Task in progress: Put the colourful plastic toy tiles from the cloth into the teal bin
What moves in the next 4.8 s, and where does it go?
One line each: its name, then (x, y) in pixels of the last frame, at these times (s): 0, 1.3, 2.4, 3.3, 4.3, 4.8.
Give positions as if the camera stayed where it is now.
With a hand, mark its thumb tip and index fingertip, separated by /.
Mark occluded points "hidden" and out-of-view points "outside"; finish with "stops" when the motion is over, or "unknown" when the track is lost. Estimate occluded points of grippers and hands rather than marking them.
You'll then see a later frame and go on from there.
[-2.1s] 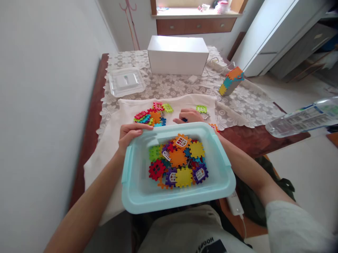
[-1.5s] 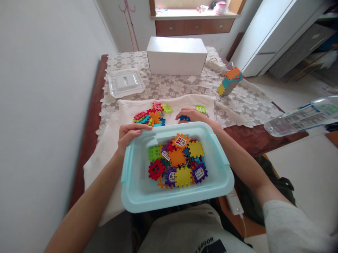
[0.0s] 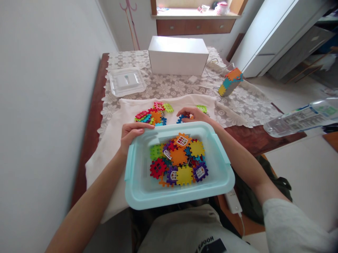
bunch of blue window tiles: (183, 118) (174, 153) stops
blue cut-out tile: hidden hidden hidden (187, 117) (191, 143) (191, 143)
yellow square tile: hidden hidden hidden (182, 120) (189, 110) hidden
green window tile: (168, 108) (168, 108) (168, 108) (168, 108) (168, 108) (170, 117)
right hand: (182, 122)/(178, 118) (185, 127)/(181, 125) (189, 132)/(182, 129) (183, 120)/(176, 119) (188, 110)/(185, 101) (175, 133)/(166, 127)

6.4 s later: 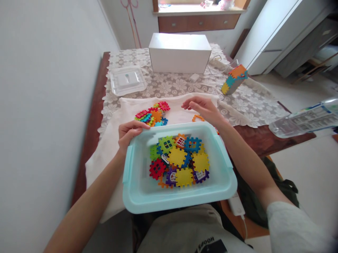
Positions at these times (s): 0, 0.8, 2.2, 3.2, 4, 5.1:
teal plastic bin: (180, 167) (179, 168) (172, 167) (173, 167) (173, 168) (176, 168)
green window tile: hidden (202, 108) (197, 167) (200, 173) stops
grey tile with white window: hidden (205, 115) (186, 142) (184, 148) stops
right hand: (189, 104)/(182, 107) (200, 114)/(200, 107) (198, 121)/(194, 113) (204, 133)/(201, 128) (201, 138)/(197, 136) (200, 148)/(202, 148)

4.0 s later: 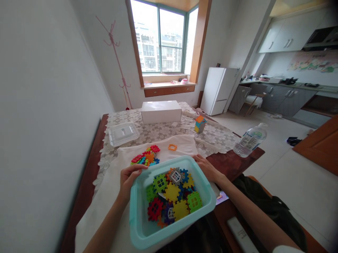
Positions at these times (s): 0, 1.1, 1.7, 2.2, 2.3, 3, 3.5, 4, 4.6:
teal plastic bin: (172, 201) (174, 200) (175, 198) (175, 197) (175, 198) (176, 199) (175, 201) (176, 200) (179, 197)
bunch of red, orange and blue tiles: hidden hidden hidden hidden (192, 154) (178, 151) (178, 151) stops
right hand: (191, 171)/(188, 170) (191, 180)/(193, 179) (195, 177)/(197, 176) (193, 170)/(191, 170) (188, 158)/(184, 156) (176, 148)/(178, 147) (179, 150)/(180, 148) (180, 155)/(180, 151) (178, 153)/(178, 150)

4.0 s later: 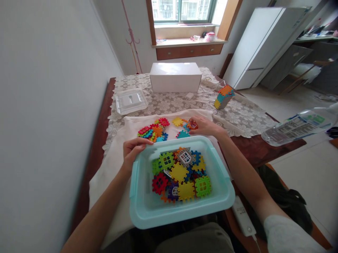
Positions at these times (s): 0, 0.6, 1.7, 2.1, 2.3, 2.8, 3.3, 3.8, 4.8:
orange frame tile: (183, 124) (183, 124) (183, 124) (183, 124) (183, 124) (185, 126) (186, 128) (183, 127) (176, 126)
bunch of red, orange and blue tiles: (191, 126) (189, 123) (188, 117) (186, 166) (186, 181) stops
turquoise square tile: (183, 135) (183, 135) (183, 135) (183, 135) (181, 135) (184, 128) (192, 127) (181, 132) (180, 126)
right hand: (190, 131)/(191, 127) (188, 128)/(188, 125) (189, 123)/(192, 118) (207, 127)/(191, 131) (183, 134)/(178, 121) (187, 131)/(182, 126) (192, 130)/(185, 123) (180, 133)/(178, 129) (178, 130)/(177, 125)

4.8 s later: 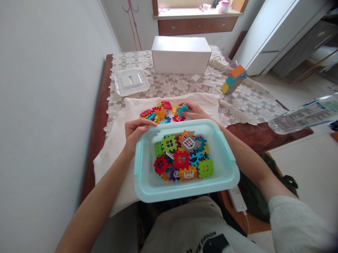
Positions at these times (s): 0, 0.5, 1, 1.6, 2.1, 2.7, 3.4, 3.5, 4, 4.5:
orange frame tile: (180, 109) (181, 109) (187, 103) (198, 141) (207, 170) stops
yellow square tile: (177, 110) (177, 110) (185, 105) (194, 140) (192, 169) stops
turquoise square tile: (183, 110) (185, 111) (191, 106) (204, 143) (213, 156) stops
small bunch of red, blue and green tiles: (178, 119) (178, 119) (178, 119) (178, 119) (179, 118) (179, 118) (183, 118) (184, 118) stops
right hand: (181, 114)/(179, 110) (182, 115)/(181, 109) (188, 110)/(185, 99) (231, 133)/(201, 125) (175, 128)/(168, 124) (176, 124)/(174, 122) (180, 126)/(174, 118) (179, 125)/(175, 119) (182, 126)/(180, 124) (180, 123)/(184, 123)

